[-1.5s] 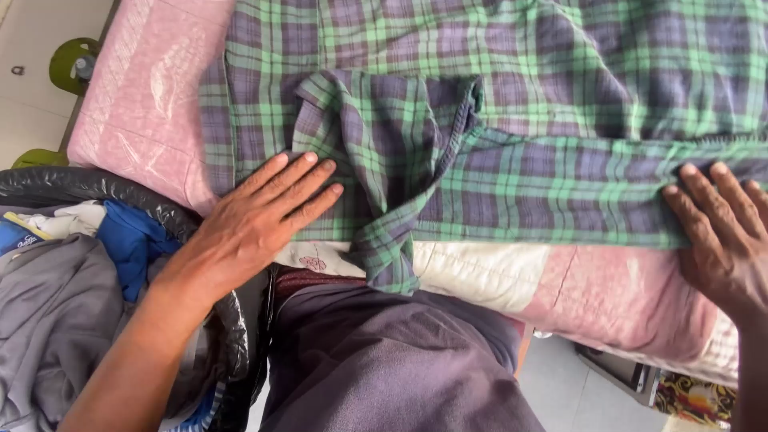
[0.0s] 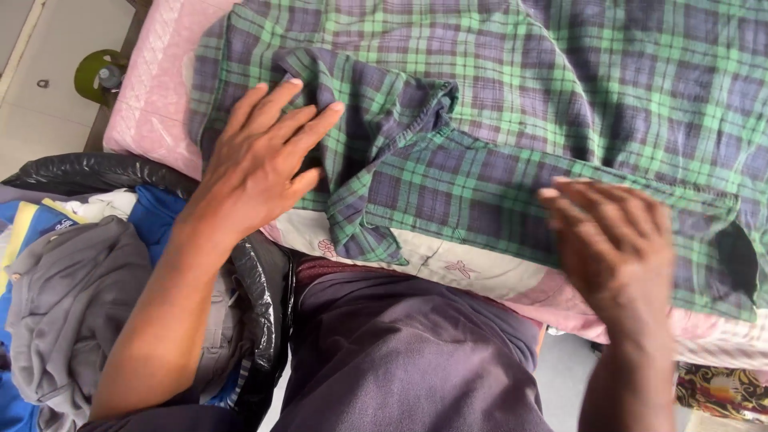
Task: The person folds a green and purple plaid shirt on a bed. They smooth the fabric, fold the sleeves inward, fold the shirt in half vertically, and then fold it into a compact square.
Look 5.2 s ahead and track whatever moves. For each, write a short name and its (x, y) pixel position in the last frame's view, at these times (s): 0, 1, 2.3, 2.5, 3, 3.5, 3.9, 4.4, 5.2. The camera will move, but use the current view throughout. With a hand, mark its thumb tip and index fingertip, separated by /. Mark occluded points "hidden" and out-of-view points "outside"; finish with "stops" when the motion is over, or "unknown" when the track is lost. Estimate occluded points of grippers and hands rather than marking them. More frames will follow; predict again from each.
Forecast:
green and purple plaid shirt: (492, 102) (453, 75) (469, 66) (474, 75) (479, 90) (482, 103) (483, 108) (481, 106) (490, 94)
left hand: (315, 168)/(336, 104) (333, 135)/(312, 71) (328, 78)/(330, 71) (312, 64)/(335, 75) (281, 123)/(310, 93) (252, 143)/(296, 127) (260, 138)/(272, 152) (307, 170)/(320, 179) (412, 110)/(382, 109)
right hand: (552, 209)/(546, 194) (509, 101)/(539, 55) (631, 264)/(615, 197) (567, 255)/(575, 188) unknown

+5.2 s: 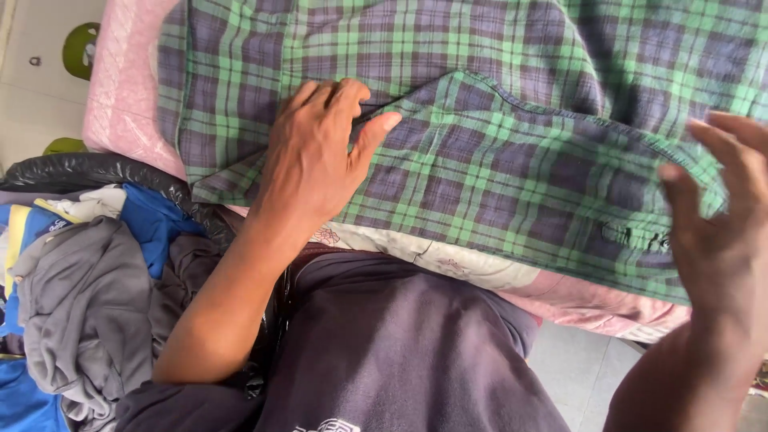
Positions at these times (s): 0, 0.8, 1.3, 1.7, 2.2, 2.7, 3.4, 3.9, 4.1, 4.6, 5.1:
green and purple plaid shirt: (480, 96) (451, 69) (453, 72) (451, 68) (444, 75) (450, 73) (473, 73) (483, 89) (488, 86) (481, 86) (481, 87)
left hand: (393, 117)/(361, 112) (334, 169)/(304, 100) (244, 203)/(252, 149) (208, 186)/(216, 171) (234, 174)/(230, 175) (305, 145)/(286, 139) (390, 225)/(393, 155) (428, 236)/(456, 194) (440, 212)/(463, 196) (441, 222)/(467, 207) (455, 232)/(468, 216)
right hand: (664, 165)/(689, 130) (427, 54)/(440, 57) (394, 79)/(406, 65) (348, 218)/(346, 190) (375, 207)/(362, 197) (377, 104)/(368, 62) (408, 225)/(401, 160) (546, 255)/(544, 204) (541, 257)/(542, 203) (510, 220)/(503, 183) (673, 232)/(657, 214)

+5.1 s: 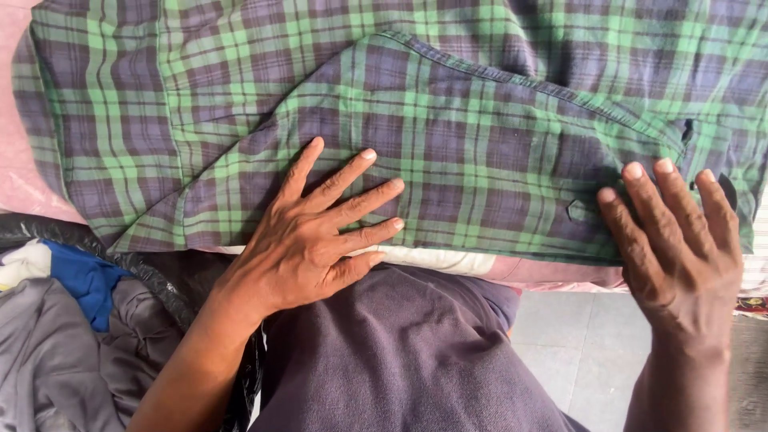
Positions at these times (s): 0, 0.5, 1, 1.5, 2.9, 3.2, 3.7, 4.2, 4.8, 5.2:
green and purple plaid shirt: (402, 66) (412, 65) (407, 64) (408, 54) (408, 54) (405, 56) (417, 54) (407, 62) (413, 55) (413, 55)
left hand: (386, 247)/(401, 224) (433, 236)/(440, 136) (429, 250)/(449, 142) (381, 223)/(374, 111) (398, 258)/(422, 162) (347, 237)/(333, 146) (288, 265)/(265, 175) (162, 226)/(171, 216) (196, 247)/(128, 168) outside
right hand: (623, 201)/(602, 187) (682, 194)/(663, 170) (621, 276)/(651, 190) (701, 229)/(691, 161) (414, 65)/(410, 36) (451, 231)/(444, 125) (534, 281)/(526, 175) (622, 266)/(610, 198) (659, 246)/(669, 141) outside

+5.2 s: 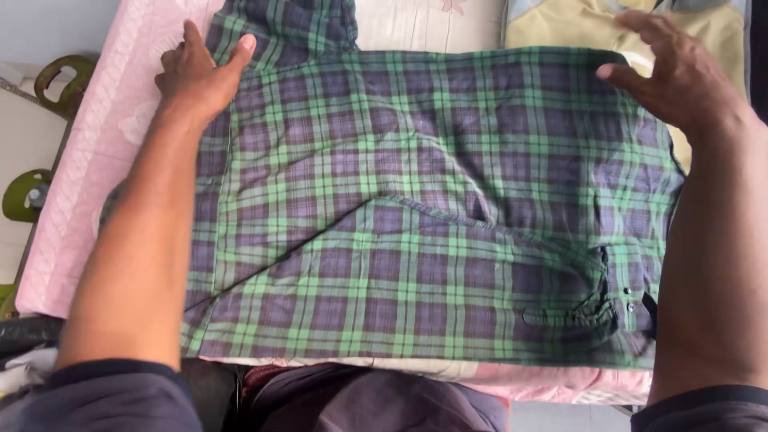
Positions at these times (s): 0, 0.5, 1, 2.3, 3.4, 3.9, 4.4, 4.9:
green and purple plaid shirt: (402, 198) (398, 205) (400, 222) (399, 238) (394, 227) (376, 229) (380, 235) (385, 235)
left hand: (249, 38)/(185, 22) outside/(227, 0) (154, 109)/(138, 101) (184, 152)/(175, 146) (152, 150)/(174, 132) (140, 131)/(171, 140) (238, 263)/(257, 202) (227, 209)/(196, 198)
right hand: (598, 70)/(616, 20) (585, 62)/(587, 35) (640, 166)/(638, 153) (592, 147)/(606, 121) (248, 63)/(271, 10) (255, 32)/(269, 5) (402, 148)/(426, 59) (468, 165)/(532, 100)

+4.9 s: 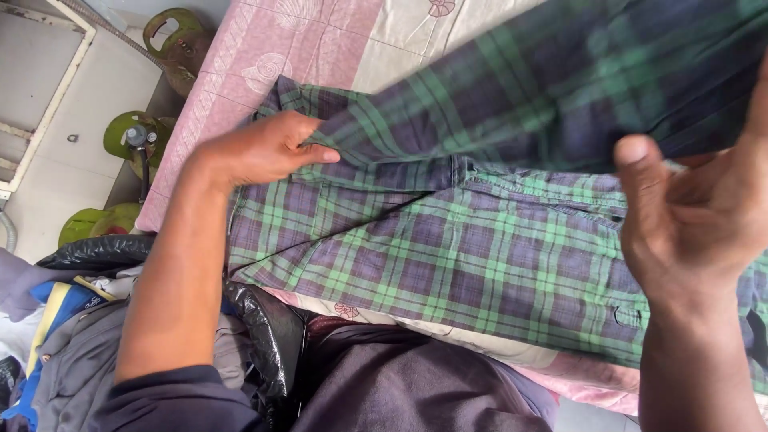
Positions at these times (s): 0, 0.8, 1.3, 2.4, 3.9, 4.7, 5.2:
green and purple plaid shirt: (480, 210) (477, 206) (476, 205) (476, 215) (467, 219) (468, 206) (469, 213)
left hand: (337, 160)/(311, 146) (370, 132)/(340, 79) (436, 200)/(435, 180) (418, 221)/(415, 199) (318, 133)/(315, 120) (345, 92)/(343, 82) (378, 165)/(389, 118)

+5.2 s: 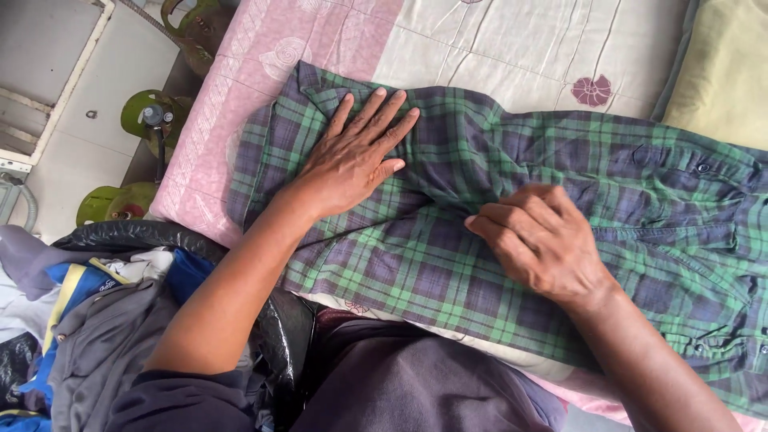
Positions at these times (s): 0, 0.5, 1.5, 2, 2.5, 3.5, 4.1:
green and purple plaid shirt: (498, 222) (506, 233) (527, 229) (511, 225) (511, 229) (521, 232) (483, 238)
left hand: (400, 162)/(415, 112) (386, 166)/(462, 148) (505, 241)/(523, 138) (487, 250)/(519, 139) (489, 251)/(525, 146) (500, 257)/(519, 154) (330, 87)/(331, 47)
right hand: (474, 223)/(472, 222) (494, 206)/(472, 180) outside outside outside (667, 207)/(711, 134) (360, 167)/(363, 95)

